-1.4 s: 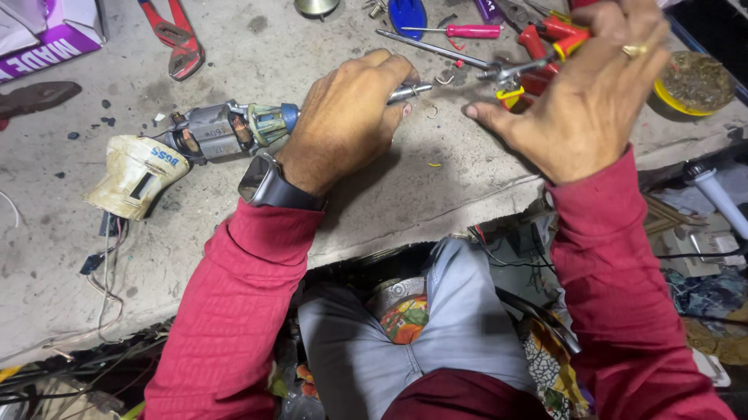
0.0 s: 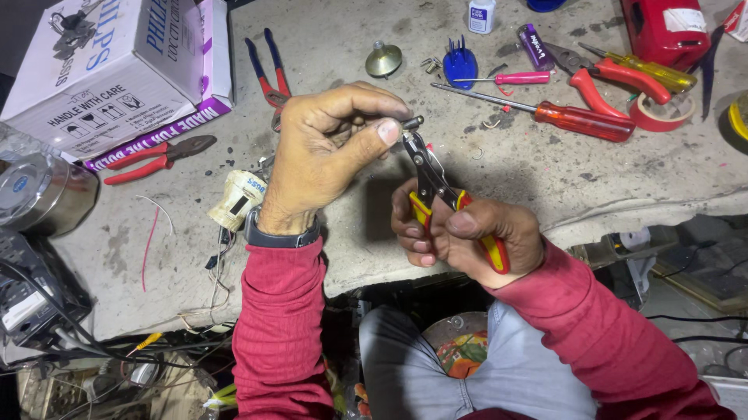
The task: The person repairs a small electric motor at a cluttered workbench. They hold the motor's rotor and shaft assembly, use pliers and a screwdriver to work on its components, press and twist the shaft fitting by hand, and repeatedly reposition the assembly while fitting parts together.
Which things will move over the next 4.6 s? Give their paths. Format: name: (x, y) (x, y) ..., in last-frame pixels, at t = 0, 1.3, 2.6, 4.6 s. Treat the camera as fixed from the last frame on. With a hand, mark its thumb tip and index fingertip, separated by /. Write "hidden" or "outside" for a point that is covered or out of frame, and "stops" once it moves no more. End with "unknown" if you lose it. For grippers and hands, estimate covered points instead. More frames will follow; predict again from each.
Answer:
electric motor body with copper windings: (268, 167) (271, 166) (278, 166) (297, 171)
steel shaft assembly with blue collar: (409, 124) (413, 120) (416, 125) (436, 140)
yellow and red wire stripper: (444, 204) (445, 195) (463, 197) (528, 150)
left hand: (394, 129)/(400, 113) (398, 131)/(406, 115) (398, 129)/(403, 112) (452, 147)/(458, 128)
right hand: (469, 226)/(407, 214) (452, 225)/(435, 207) (465, 235)/(424, 205) unknown

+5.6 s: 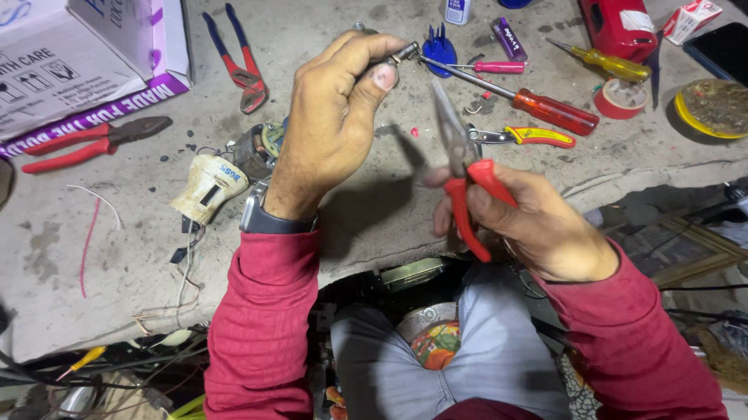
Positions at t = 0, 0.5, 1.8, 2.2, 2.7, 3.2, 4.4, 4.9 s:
electric motor body with copper windings: (248, 155) (249, 150) (256, 148) (259, 146) (261, 148) (262, 148) (272, 151) (252, 151)
steel shaft assembly with blue collar: (400, 56) (406, 63) (413, 77) (417, 77) (419, 81) (424, 91) (406, 136) (380, 137)
red-handled needle-nose pliers: (464, 167) (454, 158) (462, 162) (470, 154) (481, 148) (502, 134) (577, 52) (568, 69)
left hand: (389, 69)/(399, 46) (389, 75)/(402, 58) (395, 87)/(410, 71) (399, 88)/(414, 70) (405, 94)/(419, 70) (409, 106)/(424, 59) (406, 149)/(401, 139) (371, 94)/(373, 85)
right hand: (473, 194)/(439, 178) (454, 195)/(418, 188) (458, 201)/(422, 181) (464, 197)/(422, 179) (453, 184)/(460, 158) (468, 174)/(478, 154) (613, 62)/(602, 42) (571, 61)/(584, 29)

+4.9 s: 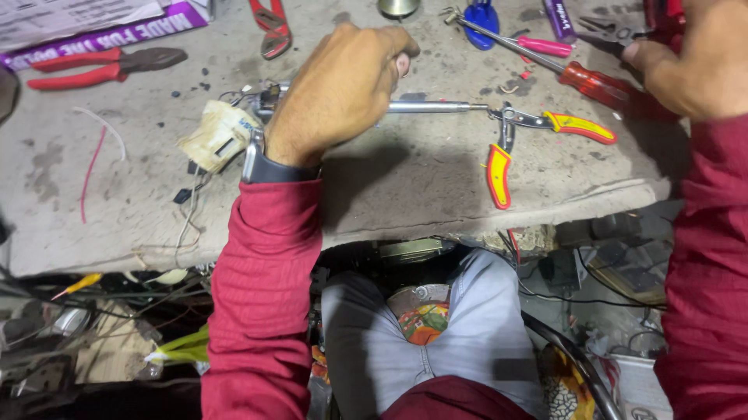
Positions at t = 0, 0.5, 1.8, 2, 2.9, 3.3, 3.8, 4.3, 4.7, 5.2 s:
electric motor body with copper windings: (268, 102) (307, 105) (287, 98) (288, 97) (287, 112) (303, 144) (312, 150) (328, 166) (360, 185) hidden
steel shaft assembly with blue collar: (403, 106) (394, 104) (394, 65) (394, 63) (393, 97) (413, 176) (412, 181) (417, 202) (445, 243) (444, 240)
cream plastic housing with switch and wires: (219, 135) hidden (182, 148) (182, 146) (180, 143) (179, 142) (193, 133) (211, 139) (221, 171) (223, 170)
large screwdriver with translucent red handle: (568, 73) (568, 73) (568, 73) (568, 73) (568, 73) (565, 79) (617, 124) (544, 189) (565, 241) (526, 262)
left hand: (401, 58)/(405, 48) (323, 144)/(309, 75) (321, 132)/(283, 66) (320, 131)/(283, 65) (312, 151)/(291, 84) (313, 185)/(320, 117) (305, 183)/(321, 117) (337, 192)/(347, 140) (360, 230)/(390, 165) (387, 252)/(390, 182)
right hand: (619, 54)/(642, 19) (393, 143)/(392, 68) (495, 39)/(495, 38) (493, 40)/(490, 42) (595, 14)/(608, 7) (565, 94)/(601, 75) (647, 130)/(656, 127) (569, 197)/(582, 168) (587, 262)/(597, 224) (547, 277)/(554, 242)

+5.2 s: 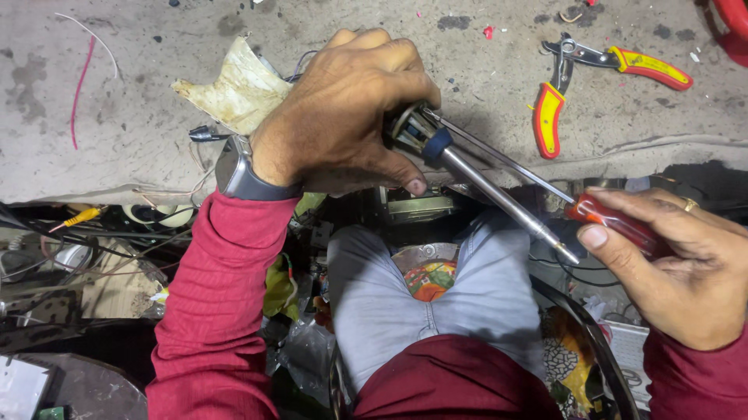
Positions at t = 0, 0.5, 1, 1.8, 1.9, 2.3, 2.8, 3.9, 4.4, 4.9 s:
steel shaft assembly with blue collar: (479, 182) (488, 175) (511, 161) (524, 128) (525, 128) (528, 104) (525, 82) (515, 77) (513, 79) (523, 78)
large screwdriver with translucent red handle: (579, 207) (584, 199) (599, 157) (632, 115) (636, 114) (638, 63) (559, 41) (510, 41) (531, 25) hidden
left hand: (412, 193)/(424, 113) (426, 192)/(420, 105) (443, 177)/(414, 101) (451, 157)/(413, 77) (452, 157)/(414, 78) (451, 125)/(415, 73) (460, 122)/(410, 66) (462, 124)/(407, 63) (458, 131)/(404, 64) (415, 118)/(404, 59)
right hand: (585, 230)/(599, 192) (625, 208)/(584, 184) (633, 181)/(623, 135) (662, 113)/(636, 121) (645, 122)/(670, 108) (628, 95)/(637, 48) (584, 44)/(600, 31) (550, 51)/(545, 15) (597, 45)/(574, 23) unknown

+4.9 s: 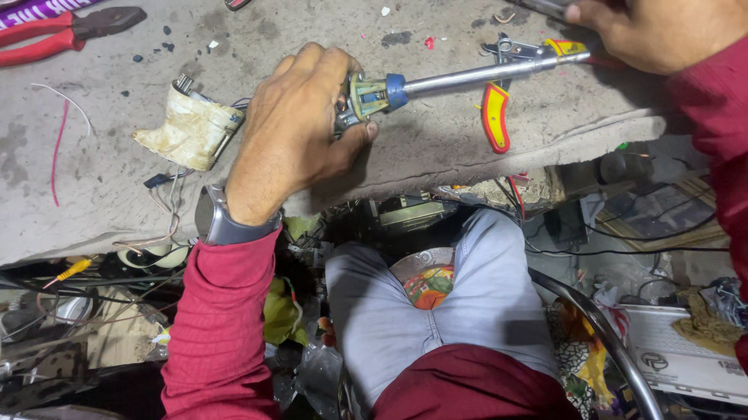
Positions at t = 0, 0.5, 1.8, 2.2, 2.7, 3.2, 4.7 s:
steel shaft assembly with blue collar: (467, 77) (470, 70) (473, 81) (473, 81) (476, 81) (472, 67) (466, 62)
large screwdriver with translucent red handle: hidden hidden (553, 121) (549, 129) (556, 118) (549, 110) (453, 101)
left hand: (373, 130)/(351, 76) (394, 132)/(347, 76) (394, 135)/(350, 77) (394, 135)/(349, 79) (391, 134)/(346, 78) (394, 131)/(347, 76) (401, 132)/(359, 69)

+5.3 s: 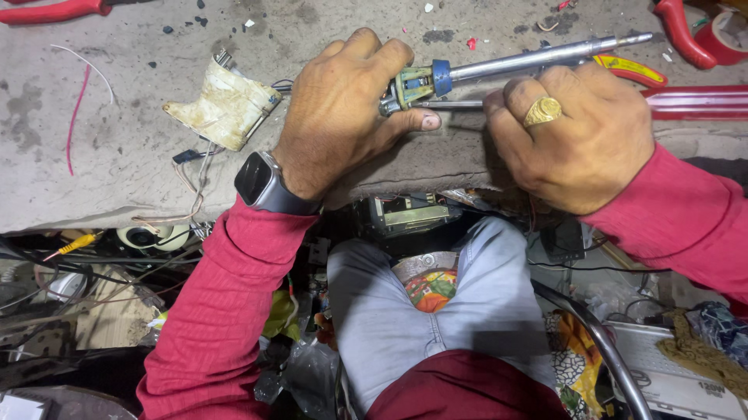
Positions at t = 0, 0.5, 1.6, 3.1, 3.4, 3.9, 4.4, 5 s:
electric motor body with copper windings: (387, 100) (386, 93) (391, 85) hidden (250, 29) stops
steel shaft assembly with blue collar: (519, 62) (524, 45) (437, 73) outside (497, 7) outside outside outside
large screwdriver with translucent red handle: (479, 105) (585, 66) (726, 57) stops
left hand: (440, 132)/(403, 62) (438, 124)/(400, 54) (435, 123)/(396, 58) (368, 43)/outside (480, 56)/outside outside (478, 17)/outside (454, 21)/outside
right hand: (505, 113)/(501, 103) (595, 76)/(607, 63) (453, 93)/(446, 47) (497, 23)/outside (494, 35)/outside outside outside outside

